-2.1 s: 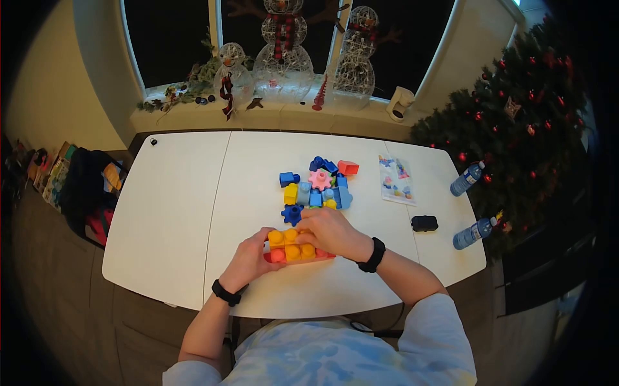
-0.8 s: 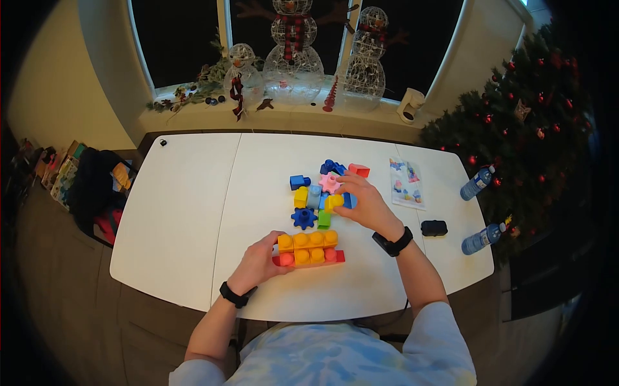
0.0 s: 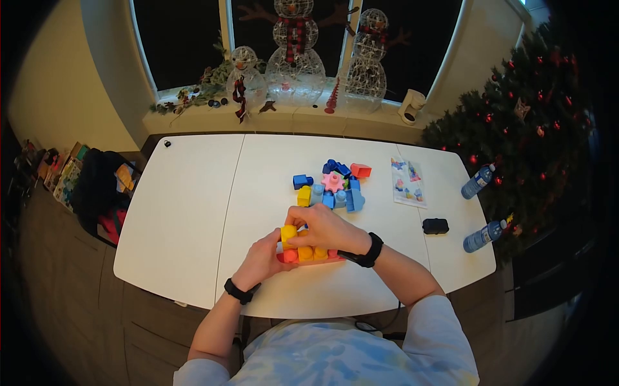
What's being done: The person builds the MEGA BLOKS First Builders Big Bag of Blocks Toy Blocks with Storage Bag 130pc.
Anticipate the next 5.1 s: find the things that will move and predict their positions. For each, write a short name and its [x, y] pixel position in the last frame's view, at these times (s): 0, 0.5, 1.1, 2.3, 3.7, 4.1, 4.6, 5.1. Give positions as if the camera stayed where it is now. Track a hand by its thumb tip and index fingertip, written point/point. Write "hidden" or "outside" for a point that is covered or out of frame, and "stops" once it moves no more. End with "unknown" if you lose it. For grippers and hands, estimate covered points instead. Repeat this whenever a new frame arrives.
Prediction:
block structure with long red base: [308, 253] [312, 249] [313, 249] [312, 252] [313, 251] [312, 251] [293, 247] [270, 240]
yellow single block: [288, 234] [288, 236] [290, 236] [289, 235] [289, 234] [289, 234] [267, 234] [242, 226]
dark blue single block: [342, 169] [342, 169] [340, 159] [305, 230] [306, 231] [306, 230] [283, 231] [257, 223]
dark blue single block: [329, 166] [329, 166] [329, 166] [329, 166] [322, 228] [322, 227] [299, 229] [272, 221]
left hand: [297, 261]/[290, 233] [298, 260]/[289, 234] [296, 261]/[287, 236] [296, 260]/[287, 235] [298, 260]/[288, 235] [299, 259]/[288, 236] [279, 260]/[272, 232] [260, 249]/[248, 219]
right hand: [288, 240]/[292, 224] [335, 155]/[336, 151] [344, 159]/[344, 153] [313, 235]/[309, 215] [324, 235]/[313, 215] [323, 236]/[314, 217] [307, 199]/[300, 188] [306, 201]/[301, 193]

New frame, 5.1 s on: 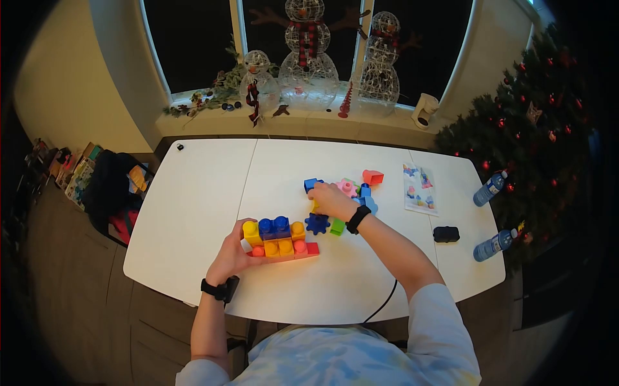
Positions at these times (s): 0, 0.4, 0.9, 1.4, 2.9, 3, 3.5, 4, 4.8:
yellow single block: [314, 206] [310, 196] [298, 225] stops
green single block: [356, 189] [356, 189] [356, 189] [356, 189] [342, 185] [341, 185] [340, 190] [248, 219] [248, 224]
left hand: [269, 254]/[258, 224] [266, 237]/[261, 219] [267, 238]/[261, 219] [266, 236]/[260, 221] [266, 238]/[260, 221] [266, 237]/[261, 221] [265, 237]/[261, 220] [265, 238]/[259, 221] [260, 236]/[252, 217]
right hand: [317, 207]/[312, 199] [307, 203]/[304, 192] [298, 231]/[290, 210] [298, 230]/[290, 210] [349, 180]/[348, 177] [345, 183]/[344, 179] [341, 192]/[341, 182] [251, 230]/[242, 207] [319, 212]/[321, 196]

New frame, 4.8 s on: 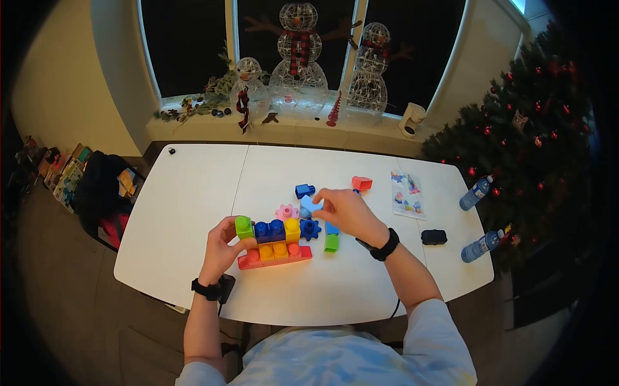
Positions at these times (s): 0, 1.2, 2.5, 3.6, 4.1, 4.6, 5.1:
dark blue single block: [305, 191] [305, 191] [264, 221] stops
dark blue single block: [356, 196] [356, 196] [356, 196] [356, 196] [356, 196] [356, 197] [302, 196]
right hand: [313, 215]/[315, 199] [332, 190]/[329, 180] [265, 219]/[263, 209] [352, 190]/[356, 180] [365, 190]/[374, 182] [354, 186]/[367, 175] [304, 201]/[301, 181]

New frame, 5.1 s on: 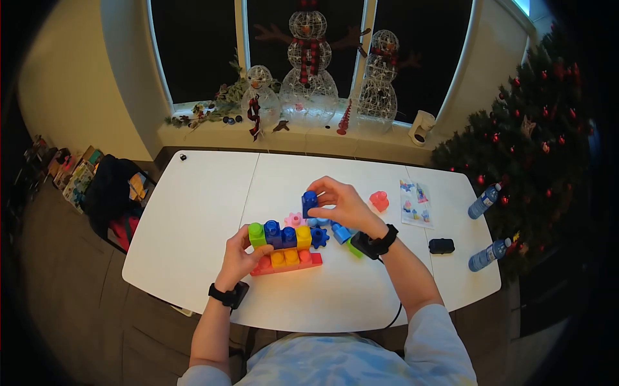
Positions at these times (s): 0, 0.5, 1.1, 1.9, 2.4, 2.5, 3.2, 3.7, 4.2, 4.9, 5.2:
dark blue single block: [309, 205] [288, 229] [288, 229] [287, 228] [282, 231] [281, 232] [284, 230] [288, 228] stops
green single block: [354, 249] [353, 246] [353, 243] [307, 219] [304, 230] [301, 231] [303, 230] [306, 228] stops
medium blue single block: hidden hidden hidden hidden hidden hidden hidden [357, 212] [303, 205] [275, 222] [275, 223]
light blue wide rounded block: [319, 215] [319, 215] [319, 215] [319, 215] [319, 215] [319, 215] [349, 201] [345, 205] stops
dark blue gear: [319, 236] [319, 236] [319, 236] [319, 236] [319, 236] [319, 236] [347, 228] stops
pink gear: [294, 220] [294, 220] [294, 220] [294, 220] [294, 220] [294, 220] [334, 217] stops
right hand: [312, 210]/[310, 190] [289, 237]/[288, 217] [352, 249]/[355, 235] [307, 228]/[306, 208] [316, 248]/[299, 221] [325, 231]/[304, 203] [342, 224]/[333, 217] [361, 219]/[362, 206] [306, 214]/[304, 195] [277, 236]/[273, 213] [346, 220]/[349, 204]

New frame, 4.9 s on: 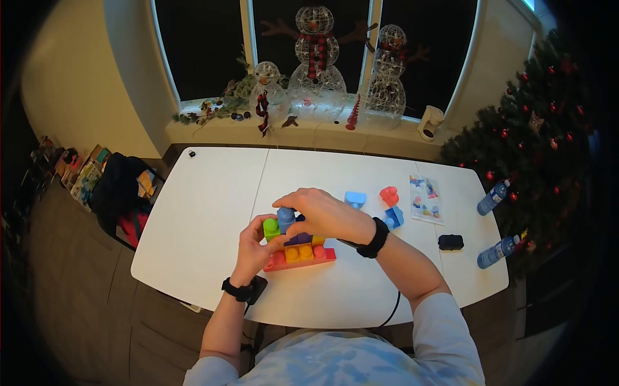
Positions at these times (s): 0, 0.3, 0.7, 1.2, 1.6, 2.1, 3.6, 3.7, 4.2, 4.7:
medium blue single block: [376, 231] [376, 231] [372, 230] [330, 202] [304, 215] [303, 217] [305, 217] [304, 217] hidden hidden
light blue wide rounded block: [355, 200] [355, 200] [355, 200] [355, 200] [355, 200] hidden [355, 188] [355, 189] [293, 208] [293, 210]
right hand: [288, 232]/[284, 209] [357, 215]/[361, 200] [367, 234]/[374, 222] [335, 210]/[335, 185] [308, 224]/[304, 200] [332, 194]/[331, 167] [354, 184]/[355, 176] [356, 190]/[355, 176] [299, 212]/[279, 189] [300, 217]/[281, 192]

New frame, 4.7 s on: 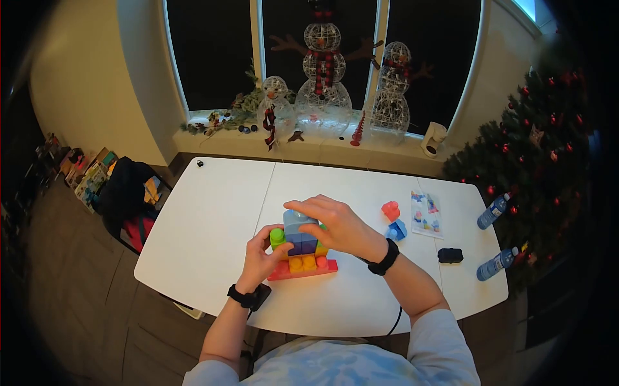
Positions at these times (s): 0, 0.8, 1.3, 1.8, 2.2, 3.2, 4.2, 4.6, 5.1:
block structure with long red base: [302, 257] [302, 253] [302, 253] [302, 253] [302, 253] [294, 221] [299, 205] stops
green single block: [277, 236] [275, 237] [275, 237] [276, 237] [276, 237] [272, 209] [278, 193] stops
green single block: hidden [320, 231] [321, 232] [323, 232] [322, 232] [310, 201] [315, 186] stops
light blue wide rounded block: [299, 220] [295, 216] [296, 216] [298, 216] [297, 219] [287, 185] [291, 171] stops
light blue narrow block: [390, 237] [390, 237] [390, 237] [389, 235] [313, 198] [286, 167] [289, 152] stops
dark blue gear: [361, 236] [361, 236] [361, 236] [361, 236] [361, 236] [361, 236] [368, 237] [379, 229] [373, 229]
right hand: [305, 226]/[289, 202] [403, 227]/[402, 217] [394, 236]/[391, 220] [389, 239]/[387, 225] [321, 203]/[317, 172] [396, 215]/[397, 198] [401, 216]/[396, 208] [401, 225]/[397, 212] [392, 233]/[394, 213]

